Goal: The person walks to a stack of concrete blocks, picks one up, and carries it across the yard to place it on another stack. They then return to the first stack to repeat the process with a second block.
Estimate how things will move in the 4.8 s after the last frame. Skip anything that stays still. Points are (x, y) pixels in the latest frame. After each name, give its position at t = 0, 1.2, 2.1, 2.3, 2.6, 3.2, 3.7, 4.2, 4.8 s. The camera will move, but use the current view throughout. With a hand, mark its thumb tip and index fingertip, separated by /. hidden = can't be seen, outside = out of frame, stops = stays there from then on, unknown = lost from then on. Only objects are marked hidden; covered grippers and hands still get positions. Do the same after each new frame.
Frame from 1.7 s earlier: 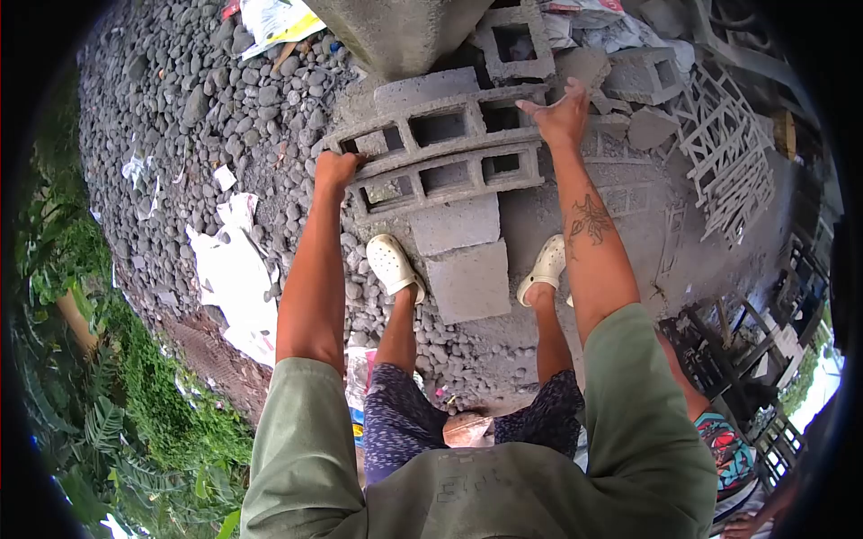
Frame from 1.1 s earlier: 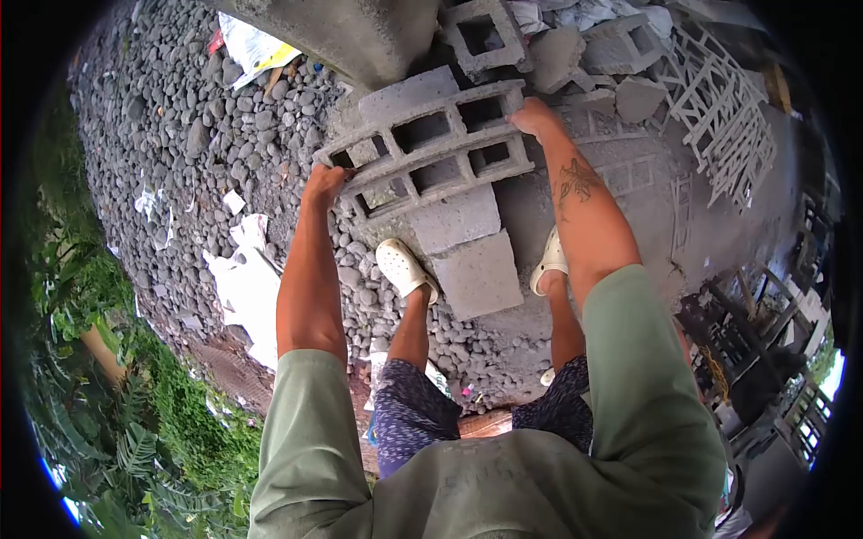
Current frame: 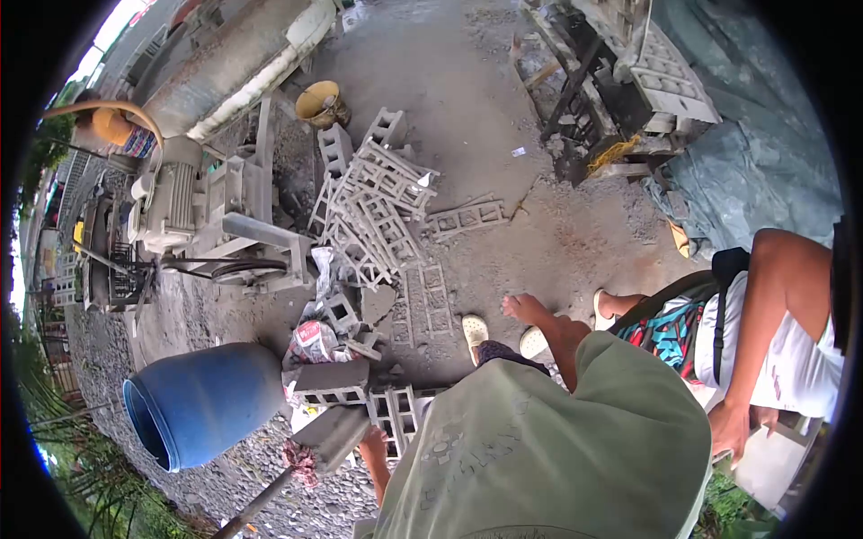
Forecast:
left hand: (376, 430)/(380, 428) (416, 8)/(412, 8) outside outside outside outside outside outside outside
right hand: (506, 299)/(506, 308) (520, 84)/(521, 86) outside/(479, 3) outside outside outside outside outside outside

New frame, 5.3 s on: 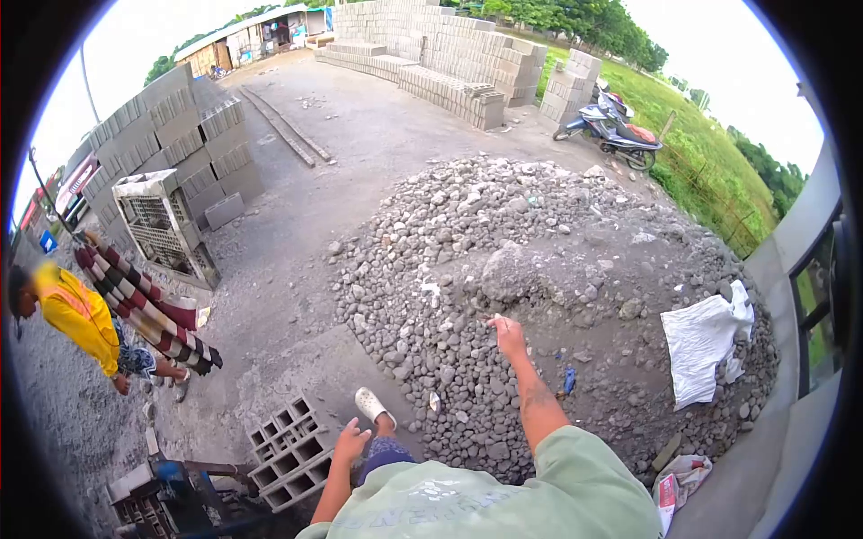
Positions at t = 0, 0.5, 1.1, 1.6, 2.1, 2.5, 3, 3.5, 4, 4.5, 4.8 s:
left hand: (369, 433)/(354, 420) (303, 232)/(302, 229) (292, 223)/(292, 229) (305, 149)/(305, 151) (351, 116)/(352, 118) (385, 111)/(385, 112) (461, 84)/(460, 86) (479, 89)/(473, 96) (486, 98)/(478, 102) (485, 98)/(479, 101) (489, 91)/(485, 95)
right hand: (500, 320)/(493, 327) (451, 337)/(456, 338) (391, 151)/(395, 154) (410, 197)/(414, 198) (415, 118)/(415, 122) (449, 90)/(451, 92) (488, 122)/(485, 124) (508, 81)/(511, 87) (500, 93)/(500, 99) (499, 95)/(498, 99) (500, 82)/(498, 88)

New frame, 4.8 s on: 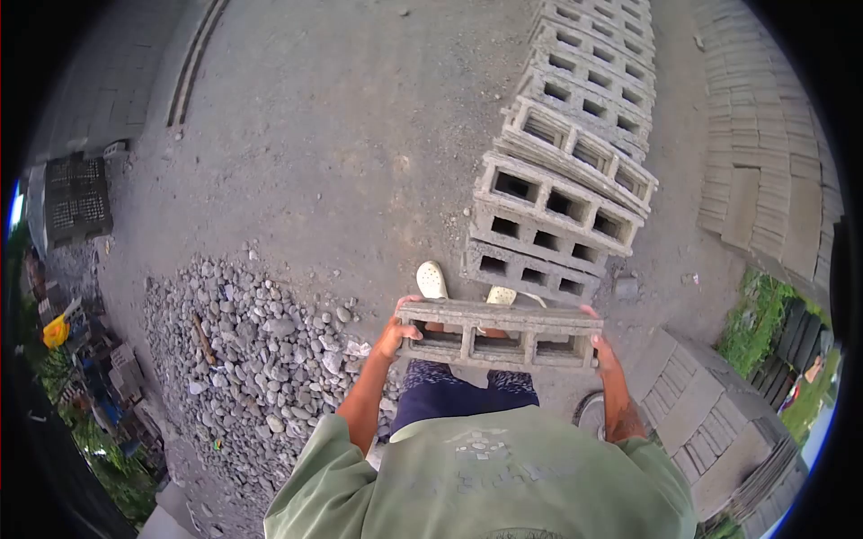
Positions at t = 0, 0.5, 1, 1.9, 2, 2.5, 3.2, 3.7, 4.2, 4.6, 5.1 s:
gray three-hole concrete block: (498, 337) (303, 337) (121, 323) (88, 333) (87, 335) (91, 363) (96, 394) (108, 425) (119, 443) (127, 454) (131, 458)
left hand: (416, 335)/(418, 301) (246, 354)/(254, 335) (131, 378)/(136, 368) (104, 368)/(107, 365) (101, 368)/(104, 363) (100, 389)/(102, 385) (103, 411)/(105, 408) (114, 439)/(115, 435) (124, 457)/(126, 454) (134, 467)/(136, 464) (135, 470)/(135, 467)
right hand: (594, 338)/(585, 309) (380, 265)/(386, 251) (95, 252)/(107, 250) (69, 310)/(78, 308) (69, 312)/(77, 310) (78, 345)/(85, 344) (85, 383)/(91, 380) (101, 419)/(107, 417) (110, 434)/(115, 431) (118, 446)/(122, 443) (124, 446)/(127, 444)

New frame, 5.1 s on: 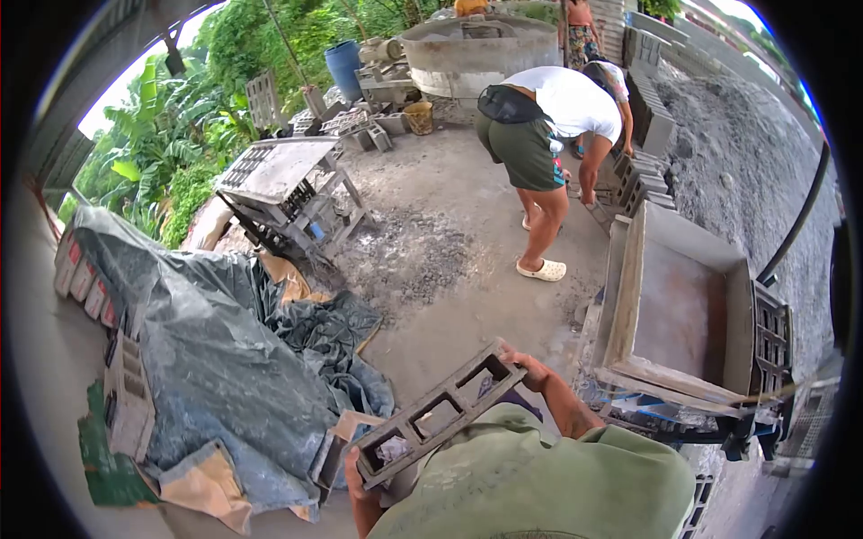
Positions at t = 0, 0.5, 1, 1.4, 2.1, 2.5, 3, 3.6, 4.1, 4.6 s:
gray three-hole concrete block: (436, 415) (412, 241) (436, 173) (445, 147) (421, 122) (384, 96) (336, 95) (299, 101) (272, 110) (267, 111)
left hand: (353, 448)/(369, 436) (355, 254)/(354, 248) (390, 156)/(394, 162) (409, 123)/(414, 128) (392, 113)/(395, 119) (357, 99)/(361, 103) (313, 105)/(317, 108) (280, 109)/(284, 111) (255, 117)/(258, 119) (256, 111)/(258, 113)
right hand: (507, 357)/(493, 346) (462, 201)/(472, 204) (482, 161)/(496, 166) (490, 142)/(507, 154) (447, 111)/(454, 112) (405, 74)/(409, 78) (350, 73)/(351, 78) (311, 82)/(313, 86) (282, 95)/(285, 98) (275, 101)/(282, 103)

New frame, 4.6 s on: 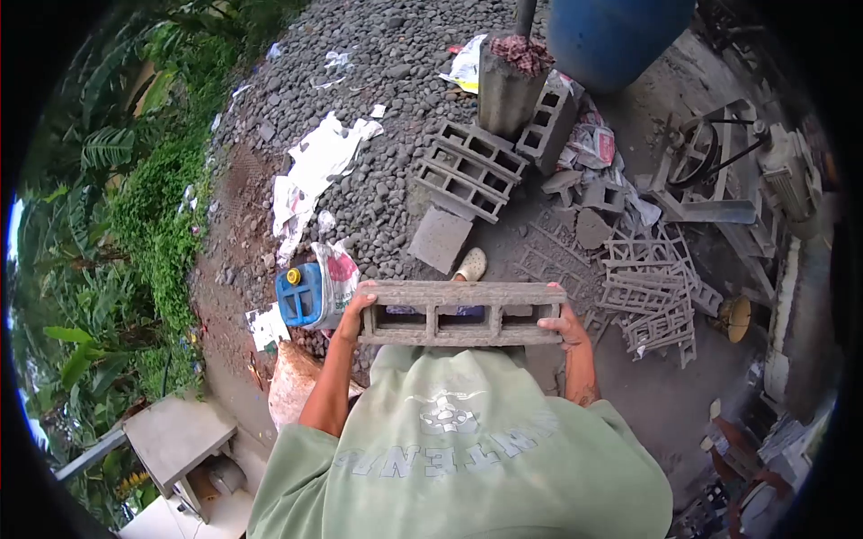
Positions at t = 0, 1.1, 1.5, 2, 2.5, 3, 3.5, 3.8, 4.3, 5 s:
gray three-hole concrete block: (460, 313) (444, 209) (445, 208) (444, 210) (462, 175) (469, 168) stops
gray three-hole concrete block: hidden hidden hidden hidden (446, 201) (446, 201) (445, 209) (443, 224) (458, 190) (459, 192)
left hand: (370, 295)/(375, 285) (407, 176)/(410, 176) (406, 176)/(407, 177) (410, 195)/(403, 194) (425, 160)/(418, 160) (434, 151)/(426, 152) (414, 196)/(408, 194) (408, 209)/(403, 212) (421, 173)/(415, 171) (421, 169)/(416, 165)
right hand: (544, 325)/(545, 283) (484, 223)/(503, 224) (483, 221)/(498, 223) (484, 230)/(490, 235) (505, 194)/(512, 198) (508, 189)/(516, 195) (483, 230)/(500, 240) (480, 245)/(482, 242) (494, 209)/(504, 215) (498, 206)/(509, 209)

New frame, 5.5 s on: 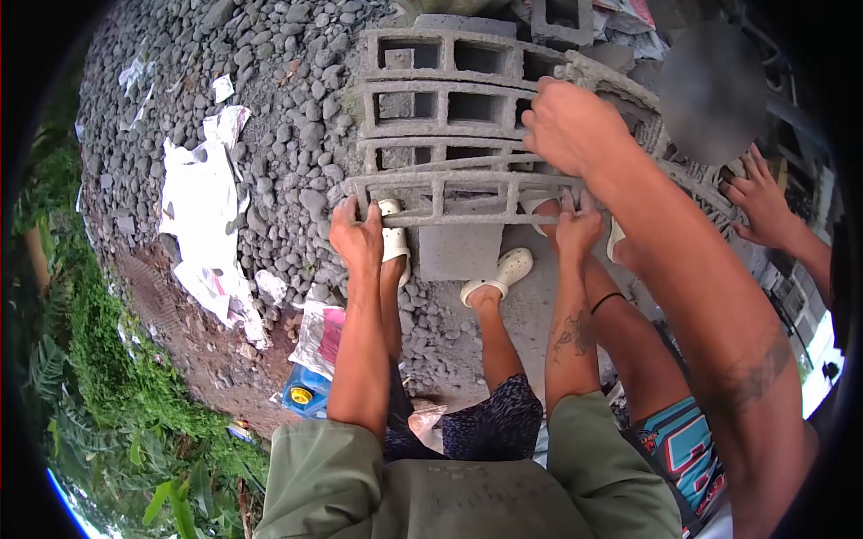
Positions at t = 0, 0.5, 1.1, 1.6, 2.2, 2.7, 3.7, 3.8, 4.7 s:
thin ladder-shaped block frames: (469, 197) (421, 369) (395, 478) (399, 495) (469, 375) (462, 220) (461, 213) (461, 207) (461, 201)
left hand: (375, 207)/(357, 199) (366, 397)/(356, 400) outside (321, 530)/(318, 520) (371, 381)/(357, 373) (389, 214)/(356, 203) (387, 206)/(367, 204) (389, 203)/(364, 200) (382, 210)/(374, 214)
right hand: (566, 139)/(559, 144) (388, 151)/(368, 138) (468, 411)/(466, 386) (480, 463)/(496, 435) (549, 380)/(582, 343) (532, 216)/(568, 193) (540, 197)/(526, 210) (548, 193)/(533, 200) (550, 207)/(564, 207)

